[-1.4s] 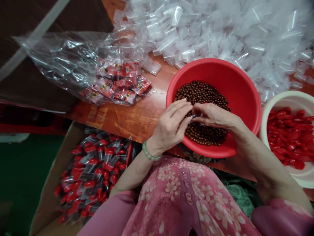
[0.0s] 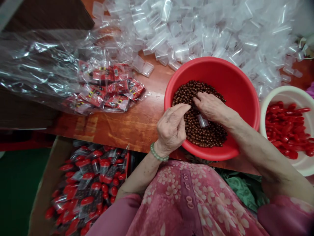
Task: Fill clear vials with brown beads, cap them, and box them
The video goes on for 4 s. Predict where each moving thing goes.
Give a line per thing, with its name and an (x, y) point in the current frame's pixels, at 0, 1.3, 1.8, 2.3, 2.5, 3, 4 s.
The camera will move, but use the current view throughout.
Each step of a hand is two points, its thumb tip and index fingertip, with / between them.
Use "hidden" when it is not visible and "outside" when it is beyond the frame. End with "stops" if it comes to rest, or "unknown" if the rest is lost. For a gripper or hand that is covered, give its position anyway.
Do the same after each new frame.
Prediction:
clear plastic vial: (203, 121) (210, 121) (199, 117) (201, 109) (200, 112) (200, 121) (204, 113)
left hand: (181, 117)/(193, 107) (198, 109)/(197, 94) (198, 109)/(197, 91) (203, 109)/(200, 93) (206, 111)/(201, 95) (205, 111)/(206, 102) (206, 118)/(208, 113)
right hand: (200, 105)/(195, 104) (194, 108)/(192, 104) (202, 119)/(191, 118) (195, 117)/(191, 107) (190, 129)/(186, 119) (200, 128)/(195, 125) (211, 110)/(200, 108)

